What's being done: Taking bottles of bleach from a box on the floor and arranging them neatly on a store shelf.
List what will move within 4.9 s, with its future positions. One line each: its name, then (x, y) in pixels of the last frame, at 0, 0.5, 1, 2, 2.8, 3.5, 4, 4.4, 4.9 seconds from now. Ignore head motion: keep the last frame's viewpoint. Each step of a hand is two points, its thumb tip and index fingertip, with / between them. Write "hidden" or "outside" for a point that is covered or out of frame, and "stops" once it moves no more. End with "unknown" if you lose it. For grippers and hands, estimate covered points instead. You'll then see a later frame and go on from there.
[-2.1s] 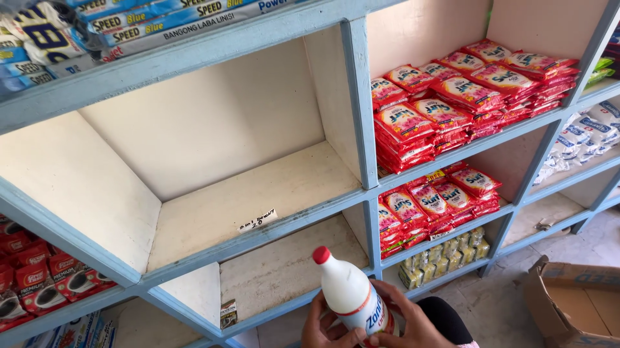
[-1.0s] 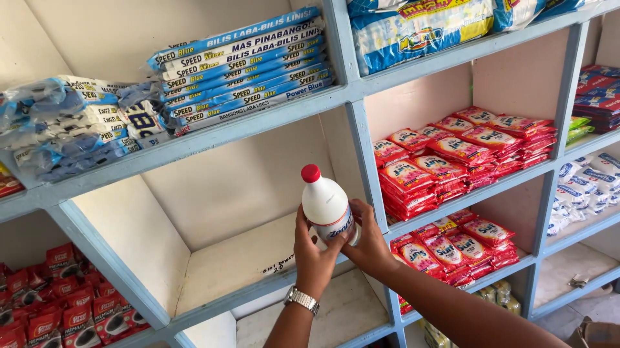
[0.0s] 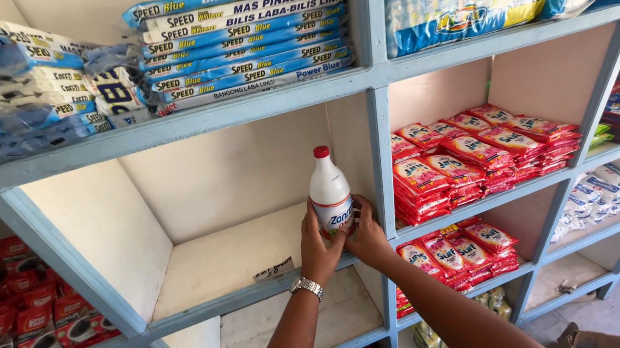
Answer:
white Zonrox bleach bottle with red cap: (330, 193) (330, 192) (332, 186) (331, 170) (327, 164) (328, 160) (326, 157) (324, 155) hidden
left hand: (344, 228)/(308, 195) (340, 226)/(304, 201) (338, 221)/(314, 206) (340, 209)/(319, 199) (331, 203)/(312, 183) (333, 200)/(313, 179) (329, 202)/(316, 182) (328, 199)/(318, 183) (337, 243)/(341, 223)
right hand: (337, 234)/(358, 194) (337, 238)/(355, 190) (338, 231)/(356, 198) (346, 215)/(349, 192) (334, 201)/(343, 186) (332, 199)/(344, 182) (329, 199)/(340, 184) (325, 196)/(337, 185) (331, 210)/(327, 196)

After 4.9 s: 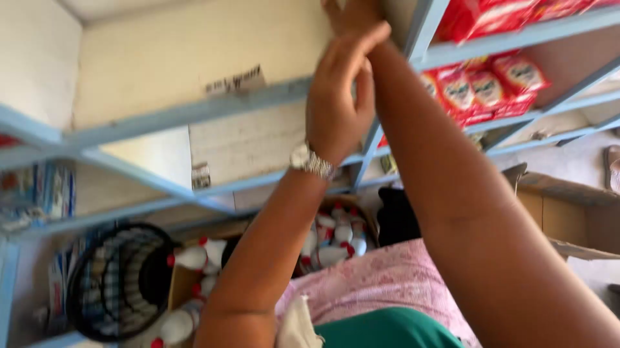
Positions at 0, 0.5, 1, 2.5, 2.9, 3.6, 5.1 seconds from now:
white Zonrox bleach bottle with red cap: hidden (306, 240) (304, 233) (303, 236) (309, 232) (325, 242) (331, 218)
left hand: (350, 77)/(365, 41) (297, 257)/(298, 241) (311, 252)/(297, 245) (305, 254)/(301, 258) (306, 253)/(307, 260) (306, 253)/(301, 254) (342, 246)/(305, 207)

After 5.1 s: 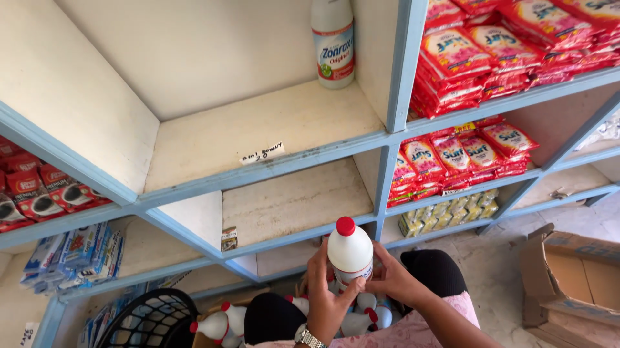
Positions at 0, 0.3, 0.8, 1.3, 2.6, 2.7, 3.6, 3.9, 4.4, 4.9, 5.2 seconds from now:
white Zonrox bleach bottle with red cap: (351, 255) (352, 222) (362, 152) (344, 98) (320, 56) (318, 56) (318, 54) (317, 52) (317, 51) (314, 53) (311, 53)
left hand: (361, 278)/(327, 241) (366, 248)/(318, 208) (372, 190)/(330, 143) (349, 140)/(312, 91) (327, 105)/(294, 69) (326, 105)/(292, 69) (324, 111)/(293, 83) (327, 111)/(291, 81) (329, 105)/(294, 79) (325, 108)/(296, 80) (323, 105)/(293, 82)
right hand: (360, 286)/(359, 242) (363, 252)/(370, 210) (359, 193)/(379, 138) (341, 147)/(363, 97) (329, 116)/(343, 76) (332, 115)/(342, 76) (345, 107)/(342, 84) (342, 106)/(342, 81) (342, 104)/(341, 78) (337, 100)/(339, 80) (329, 103)/(339, 76)

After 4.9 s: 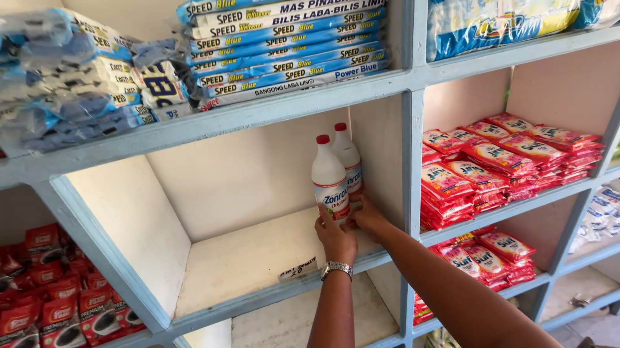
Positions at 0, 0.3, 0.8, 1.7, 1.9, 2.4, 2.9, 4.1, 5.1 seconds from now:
white Zonrox bleach bottle with red cap: (329, 182) (327, 182) (326, 181) (324, 181) (319, 181) (320, 178) (319, 177) (314, 174) (321, 203)
left hand: (342, 225)/(317, 204) (342, 223)/(315, 205) (343, 214)/(315, 206) (339, 208)/(315, 209) (340, 209)/(314, 209) (342, 208)/(315, 206) (341, 207)/(314, 206) (337, 202)/(310, 203) outside
right hand: (350, 217)/(349, 200) (343, 219)/(349, 197) (340, 221)/(349, 203) (336, 225)/(335, 220) (335, 226)/(334, 223) (335, 228)/(334, 224) (330, 229)/(325, 224) (346, 220)/(348, 205) outside

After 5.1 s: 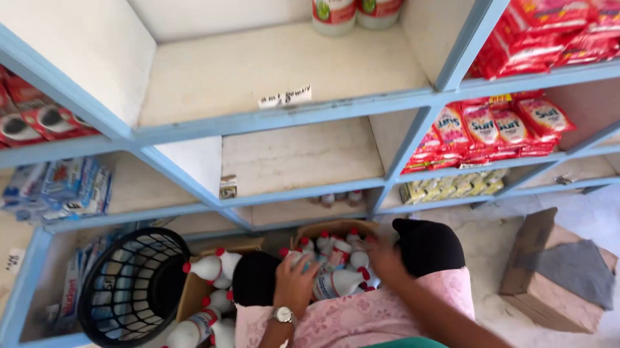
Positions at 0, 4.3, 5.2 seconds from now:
white Zonrox bleach bottle with red cap: hidden (347, 235) (374, 79)
left hand: (313, 272)/(315, 251) (340, 261)/(329, 228) (397, 150)/(345, 71)
right hand: (371, 242)/(375, 224) (348, 266)/(359, 221) (362, 151)/(390, 71)

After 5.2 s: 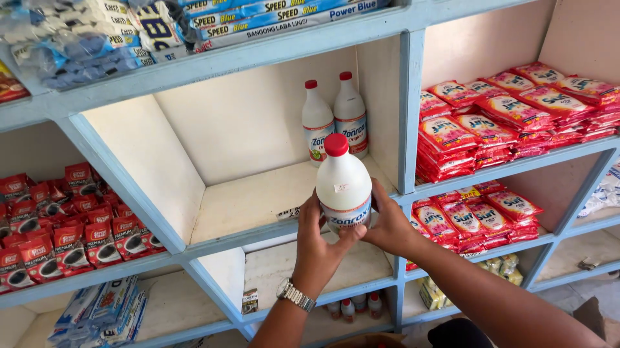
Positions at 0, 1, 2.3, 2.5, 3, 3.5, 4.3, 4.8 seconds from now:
white Zonrox bleach bottle with red cap: (343, 189) (307, 156) (287, 142) (286, 138) (285, 130) (283, 128) (286, 143) hidden
left hand: (363, 229)/(325, 186) (318, 188)/(294, 168) (292, 177)/(276, 157) (292, 173)/(275, 153) (292, 167)/(274, 148) (291, 165)/(270, 143) (246, 217)/(236, 204) (285, 347)/(280, 332)
right hand: (345, 234)/(355, 182) (312, 201)/(322, 155) (303, 183)/(312, 179) (301, 180)/(311, 176) (302, 177)/(308, 174) (302, 177)/(306, 171) (336, 177)/(338, 165) (375, 308)/(372, 300)

